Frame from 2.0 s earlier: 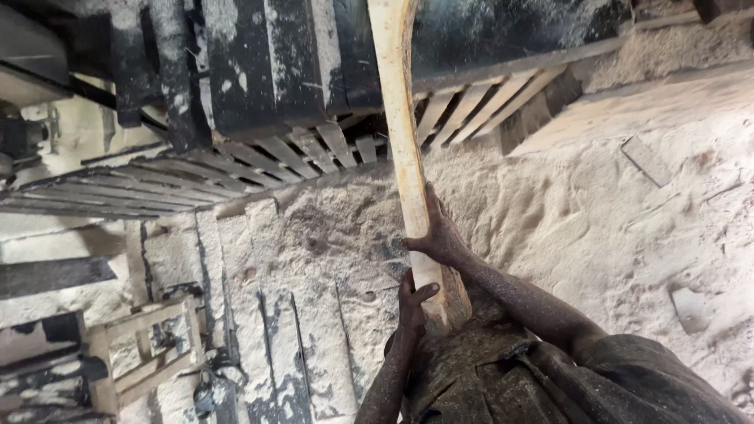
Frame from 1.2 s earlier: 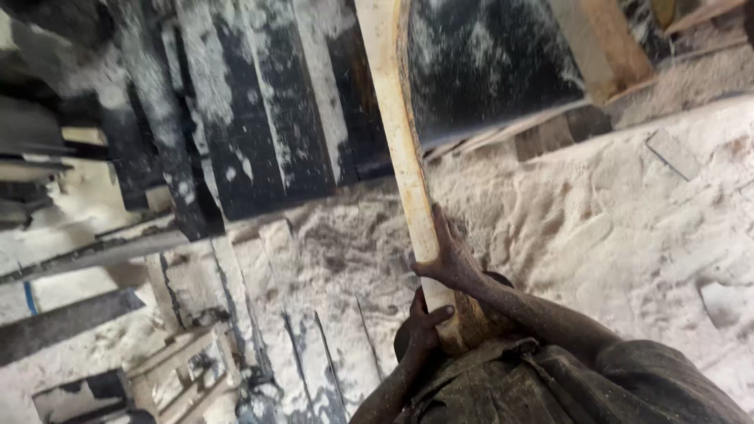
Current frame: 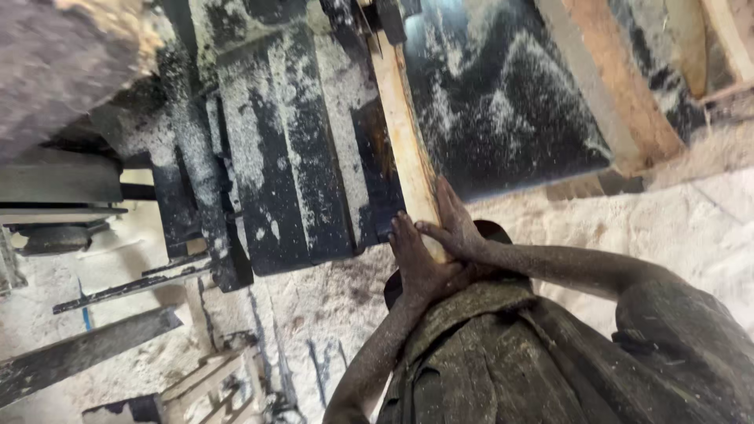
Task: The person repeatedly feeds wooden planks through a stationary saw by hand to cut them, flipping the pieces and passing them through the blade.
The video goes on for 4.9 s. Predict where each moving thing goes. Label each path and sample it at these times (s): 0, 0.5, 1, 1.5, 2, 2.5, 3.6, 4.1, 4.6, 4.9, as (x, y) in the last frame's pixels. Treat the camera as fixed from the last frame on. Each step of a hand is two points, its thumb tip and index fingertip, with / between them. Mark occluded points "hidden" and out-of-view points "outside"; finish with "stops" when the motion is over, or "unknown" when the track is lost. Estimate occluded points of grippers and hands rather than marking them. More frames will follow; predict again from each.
pale curved wooden plank: (405, 130) (403, 99) (394, 87) (566, 63) (566, 63) (566, 63) (566, 63) (566, 63) (509, 165) (412, 263)
orange-brown narrow wooden plank: (607, 80) (607, 80) (569, 38) (484, 183) (429, 309) (393, 233) (399, 101) (389, 91) (573, 50) (573, 50)
left hand: (467, 260)/(402, 217) (458, 215)/(400, 174) (433, 146)/(382, 112) (457, 263)/(459, 235) outside/(461, 386) (441, 375)/(432, 336) (446, 221)/(395, 191) (426, 161)/(376, 123) (454, 218)/(415, 187) (473, 328)/(441, 285)
right hand: (419, 225)/(442, 178) (414, 181)/(438, 135) (554, 72)/(609, 10) (470, 236)/(517, 198) (435, 406)/(476, 337) (409, 347)/(444, 280) (395, 189)/(434, 135) (387, 121)/(404, 83) (492, 127)/(524, 76) (436, 283)/(465, 235)

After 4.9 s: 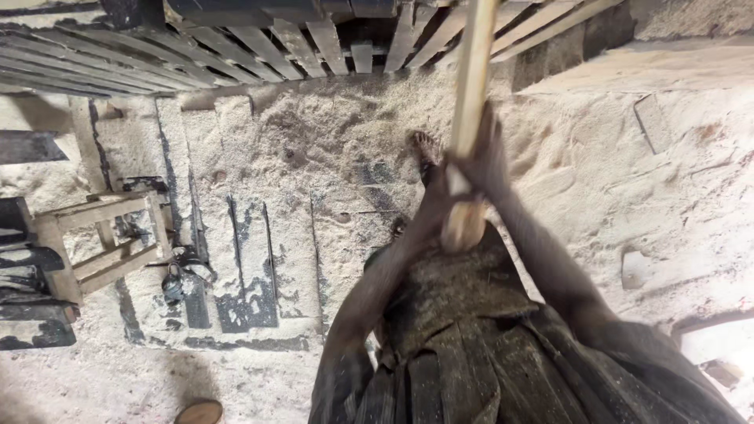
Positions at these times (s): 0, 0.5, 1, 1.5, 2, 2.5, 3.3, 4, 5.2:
pale curved wooden plank: (474, 82) (415, 151) (443, 68) (447, 12) outside outside outside outside hidden
orange-brown narrow wooden plank: outside outside outside outside outside outside outside outside (460, 21)
left hand: (478, 197)/(450, 154) (445, 279)/(429, 241) (456, 240)/(440, 206) (448, 202)/(435, 171) (467, 116)/(451, 77) (497, 84)/(442, 16) (497, 8)/outside outside (462, 209)/(445, 170)
right hand: (447, 150)/(498, 100) (411, 241)/(439, 175) (425, 200)/(460, 132) (416, 148)/(461, 84) (426, 68)/(471, 15) (462, 35)/outside outside outside (437, 162)/(477, 97)

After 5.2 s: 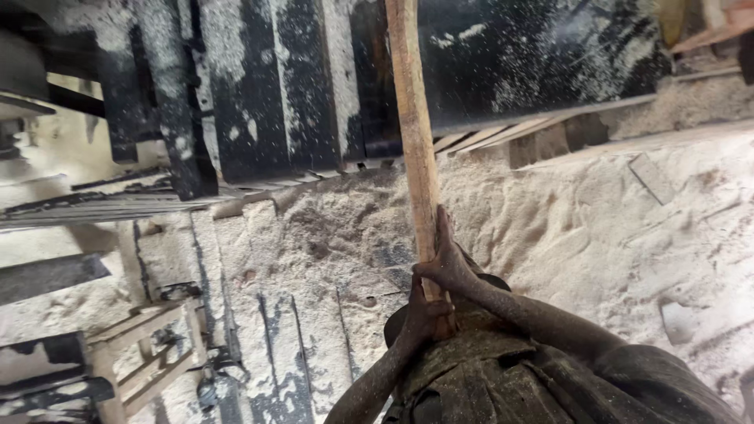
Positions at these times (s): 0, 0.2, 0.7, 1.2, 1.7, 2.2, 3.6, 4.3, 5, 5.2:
orange-brown narrow wooden plank: (418, 153) (423, 116) (425, 51) (421, 16) (421, 25) outside hidden hidden (565, 38) (565, 38)
pink bark-edged wooden slab: hidden hidden hidden outside outside outside (433, 214) (388, 203) (391, 157) (392, 147)
left hand: (449, 306)/(428, 267) (447, 274)/(429, 235) (452, 194)/(409, 158) (444, 141)/(404, 84) (432, 151)/(405, 115) (446, 67)/(424, 31) (430, 324)/(425, 302) (414, 365)/(403, 332) (411, 336)/(403, 303) (409, 324)/(398, 289)
right hand: (417, 268)/(445, 207) (408, 230)/(446, 178) (415, 152)/(445, 118) (407, 85)/(438, 53) (435, 126)/(435, 112) (431, 45)/(434, 30) (429, 285)/(476, 237) (394, 310)/(442, 253) (395, 281)/(443, 232) (394, 268)/(441, 221)

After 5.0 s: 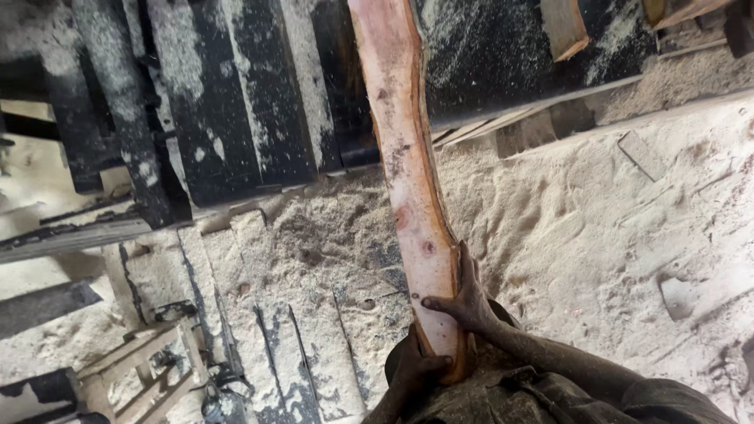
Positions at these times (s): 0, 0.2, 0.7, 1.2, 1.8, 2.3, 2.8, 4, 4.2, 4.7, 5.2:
orange-brown narrow wooden plank: (564, 28) (564, 28) (564, 28) (564, 28) (564, 28) (564, 28) outside (401, 158) (410, 135) (407, 59) (395, 39)
pink bark-edged wooden slab: (406, 171) (410, 160) (442, 111) (467, 64) (493, 10) outside outside outside outside stops
left hand: (447, 360)/(431, 319) (444, 348)/(425, 305) (446, 293)/(427, 253) (446, 233)/(432, 208) (445, 215)/(413, 188) (437, 153)/(412, 128) (425, 91)/(393, 75) (454, 333)/(435, 297) (458, 319)/(441, 280) (449, 238)/(444, 215) (438, 199)/(423, 177)
right hand: (424, 304)/(468, 242) (421, 290)/(465, 231) (430, 226)/(472, 175) (451, 153)/(475, 115) (447, 179)/(471, 140) (446, 113)/(459, 97) (580, 23)/outside (418, 285)/(428, 217) (422, 256)/(436, 189) (408, 153)/(436, 108) (394, 112)/(419, 68)

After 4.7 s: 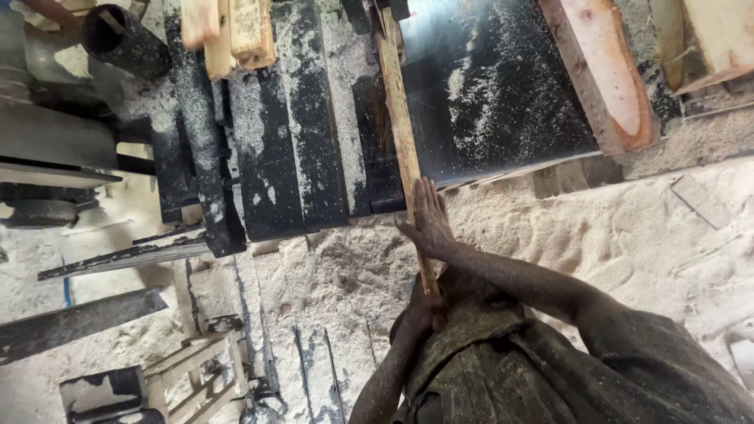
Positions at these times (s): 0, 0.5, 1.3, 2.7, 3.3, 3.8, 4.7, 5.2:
orange-brown narrow wooden plank: (403, 135) (395, 126) (393, 120) hidden hidden hidden hidden hidden
pink bark-edged wooden slab: (601, 71) (601, 71) (601, 71) (392, 296) (390, 232) (394, 201) (403, 140) (454, 106)
left hand: (442, 296)/(439, 272) (429, 259)/(417, 238) (437, 227)/(394, 189) outside/(430, 384) (429, 382)/(421, 344) (425, 349)/(418, 314) (429, 267)/(397, 238) (426, 219)/(406, 196)
right hand: (396, 221)/(422, 180) (385, 184)/(406, 148) (398, 186)/(406, 160) (406, 381)/(445, 317) (394, 332)/(441, 272) (395, 292)/(440, 241) (400, 206)/(440, 163) (477, 134)/(517, 79)

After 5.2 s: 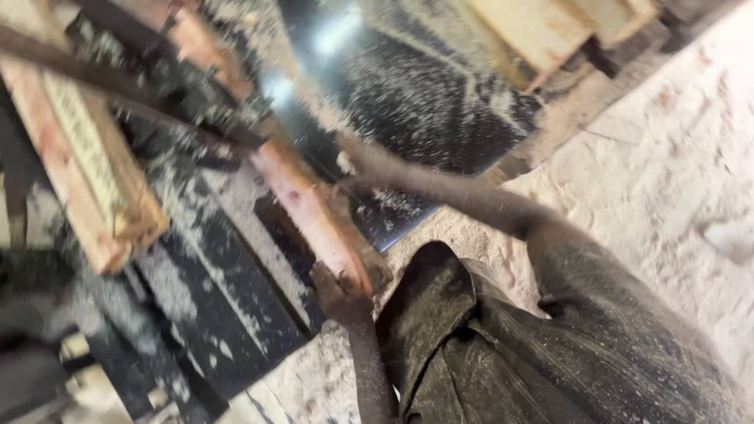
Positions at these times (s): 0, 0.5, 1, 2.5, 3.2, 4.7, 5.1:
pink bark-edged wooden slab: (289, 183) (290, 148) (282, 144) hidden (441, 113) stops
wide pale wooden slab: (530, 33) (469, 62) (419, 86) (397, 314) (373, 298) (334, 244) (336, 233)
left hand: (343, 273)/(320, 262) (326, 231)/(298, 227) (325, 228)/(297, 221) outside outside (397, 363)/(350, 345) (405, 377)/(370, 347)

